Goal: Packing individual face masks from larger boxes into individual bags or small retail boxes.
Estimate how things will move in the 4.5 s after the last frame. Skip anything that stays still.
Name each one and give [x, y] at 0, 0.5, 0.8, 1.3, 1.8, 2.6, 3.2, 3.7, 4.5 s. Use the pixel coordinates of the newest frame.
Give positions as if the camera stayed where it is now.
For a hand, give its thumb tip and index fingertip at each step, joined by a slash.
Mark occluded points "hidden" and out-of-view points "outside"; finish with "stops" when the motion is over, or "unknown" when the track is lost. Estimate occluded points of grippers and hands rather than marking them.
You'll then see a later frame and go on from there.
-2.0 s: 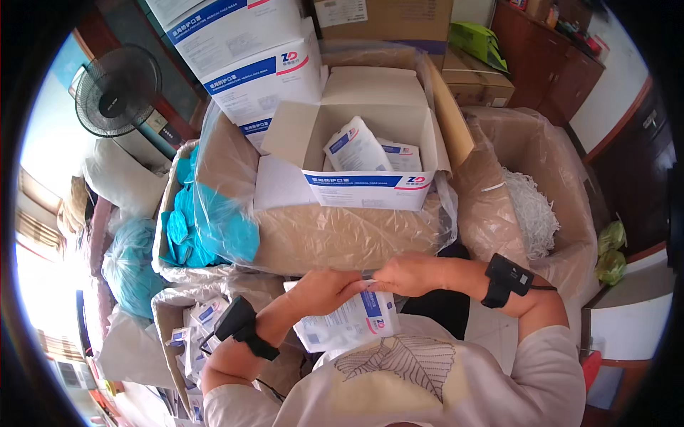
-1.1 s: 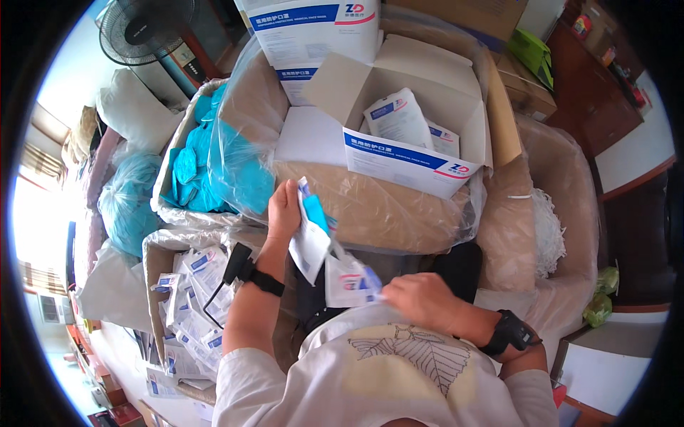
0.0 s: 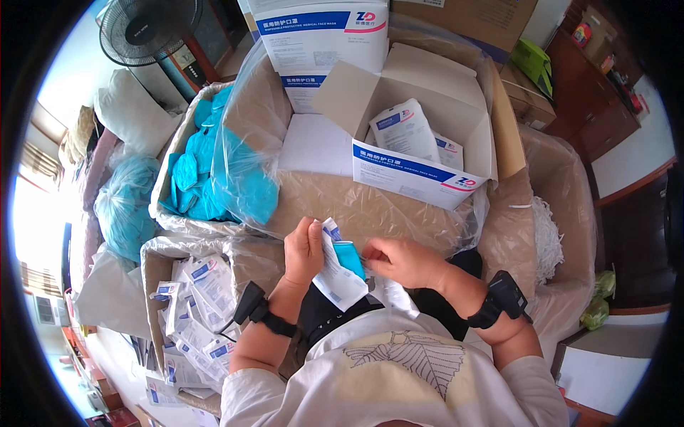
white and blue mask pouch: [340, 278] [340, 281] [340, 283] [209, 317] hidden hidden hidden hidden hidden
teal folded face masks: [349, 258] [354, 254] [350, 250] [384, 178] [358, 229] [386, 235] [375, 227] [317, 241] [332, 306]
bunch of white elastic straps: hidden hidden hidden [357, 140] [372, 169] [417, 285] [404, 272] [373, 246] [381, 274]
left hand: [317, 222]/[320, 227] [324, 221]/[324, 224] [313, 230]/[313, 237] [173, 310]/[166, 309] [350, 255]/[348, 232] [375, 254]/[357, 247] [399, 201]/[413, 161] [336, 178]/[327, 184] [383, 281]/[378, 277]
right hand: [371, 264]/[371, 257] [364, 244]/[368, 236] [364, 242]/[370, 233] [433, 157]/[428, 152] [403, 251]/[406, 245] [405, 250]/[411, 198] [395, 235]/[392, 229] [418, 265]/[410, 275] [391, 280]/[396, 290]

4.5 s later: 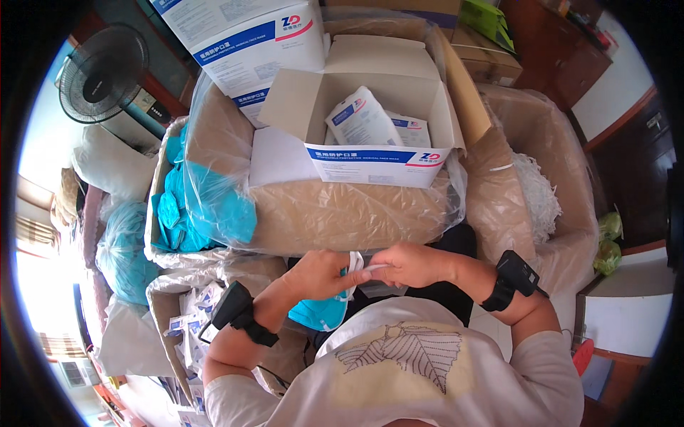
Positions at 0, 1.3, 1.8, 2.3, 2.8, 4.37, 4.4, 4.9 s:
teal folded face masks: [320, 310] [264, 243] [252, 257] [251, 246] [235, 243] hidden hidden [332, 337]
bunch of white elastic straps: [361, 269] [326, 280] [318, 275] [312, 279] [297, 291] [380, 331] [381, 331] [366, 301]
left hand: [364, 276]/[360, 273] [242, 158]/[253, 188] [242, 197]/[246, 212] [242, 169]/[249, 187] [216, 175]/[221, 192] [356, 347]/[331, 337] [356, 346]/[333, 337] [367, 313]/[351, 315]
right hand: [371, 273]/[381, 282] [354, 267]/[341, 300] [363, 270]/[358, 282] [338, 282]/[338, 298] [326, 316]/[325, 335] [427, 325]/[434, 325] [427, 325]/[434, 323] [379, 310]/[381, 313]

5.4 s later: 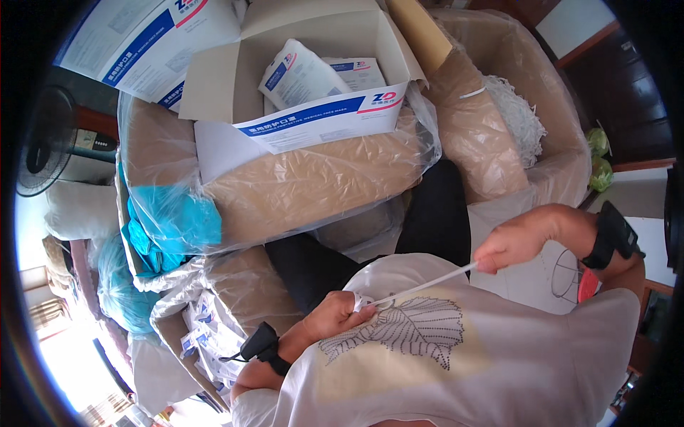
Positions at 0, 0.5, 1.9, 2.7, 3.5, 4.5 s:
teal folded face masks: hidden hidden [292, 250] [302, 234] [333, 244] [186, 265]
bunch of white elastic straps: [411, 289] [423, 289] [272, 218] [313, 196] [333, 163] [387, 108]
left hand: [373, 310]/[361, 318] [376, 315]/[361, 321] [216, 230]/[229, 195] [229, 225]/[254, 211] [301, 212]/[299, 198] [159, 226]/[178, 241]
right hand: [480, 273]/[490, 274] [504, 264]/[518, 270] [316, 280]/[308, 243] [314, 196]/[302, 211] [322, 178]/[317, 207] [323, 170]/[312, 171]

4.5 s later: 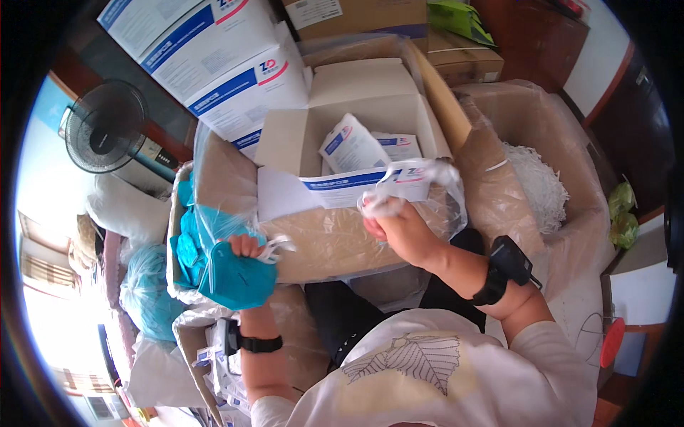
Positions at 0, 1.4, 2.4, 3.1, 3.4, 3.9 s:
teal folded face masks: [237, 278] [336, 299] [310, 290] [183, 250] hidden hidden
bunch of white elastic straps: [411, 179] [382, 272] [320, 309] [546, 137] hidden hidden
white and blue mask pouch: [353, 147] [353, 147] [353, 147] [353, 147] [353, 147] [391, 149]
left hand: [223, 241]/[235, 257] [333, 263]/[330, 263] [309, 266]/[306, 270] [165, 261]/[181, 260] [173, 247]/[168, 249] [328, 209]/[325, 185]
right hand: [363, 221]/[355, 221] [364, 280]/[374, 289] [323, 315]/[322, 306] [549, 137]/[551, 132] [460, 104]/[467, 116] [403, 132]/[407, 134]

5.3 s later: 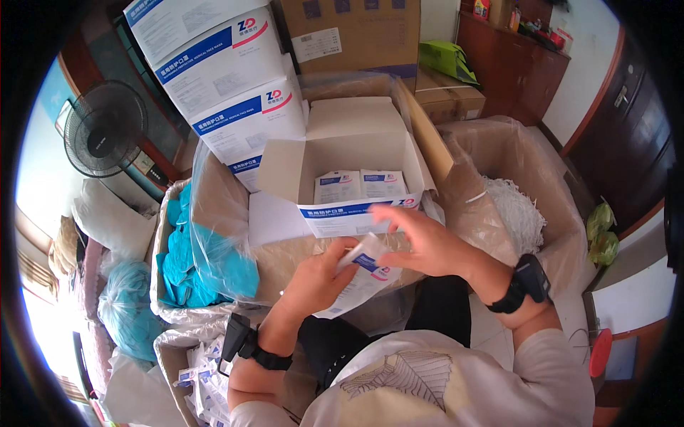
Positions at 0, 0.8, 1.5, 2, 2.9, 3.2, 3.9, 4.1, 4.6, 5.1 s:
white and blue mask pouch: [358, 275] [344, 310] [309, 284] [315, 288] [311, 291] [313, 295] [282, 313] [227, 353] hidden hidden
teal folded face mask: hidden hidden [295, 253] [322, 276] [407, 249] [373, 300] [333, 295] [378, 255] [385, 309] [443, 279]
teal folded face mask: hidden hidden hidden hidden hidden hidden [269, 256] [322, 183] [325, 259] [356, 284]
left hand: [353, 272]/[352, 250] [338, 262]/[344, 270] [261, 225]/[269, 231] [275, 257]/[281, 254] [262, 265]/[269, 262] [280, 268]/[285, 267] [224, 291]/[233, 290] [174, 351]/[184, 352] [288, 296]/[295, 276] [348, 288]/[353, 277]
right hand: [383, 248]/[386, 229] [365, 286]/[374, 276] [379, 320]/[379, 309] [334, 280]/[340, 270] [382, 189]/[376, 205] [329, 279]/[325, 273] [311, 237]/[302, 236] [356, 189]/[344, 189] [363, 252]/[353, 253] [460, 260]/[439, 272]

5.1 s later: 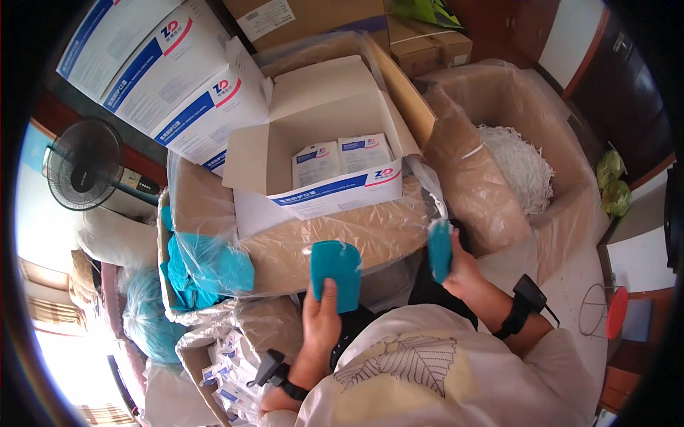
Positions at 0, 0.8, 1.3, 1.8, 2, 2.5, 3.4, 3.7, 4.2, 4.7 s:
teal folded face mask: [440, 251] [325, 252] hidden hidden hidden hidden hidden [358, 338] [342, 342] [328, 358]
teal folded face mask: [336, 274] [344, 272] [333, 281] [317, 274] [318, 268] [319, 258] [332, 334] [333, 348] [316, 353] [299, 365]
left hand: [326, 281]/[333, 266] [347, 284]/[337, 264] [319, 280]/[326, 272] [302, 264]/[311, 255] [303, 256]/[313, 247] [290, 242]/[305, 232] [364, 304]/[360, 299] [351, 317]/[359, 325] [323, 317]/[332, 330] [325, 325]/[334, 338]
right hand: [457, 229]/[435, 244] [369, 254]/[360, 257] [350, 287]/[342, 256] [347, 278]/[352, 289] [342, 277]/[347, 288] [344, 261]/[334, 267] [372, 285]/[379, 292] [368, 290]/[373, 296] [351, 275]/[343, 280] [347, 283]/[335, 282]

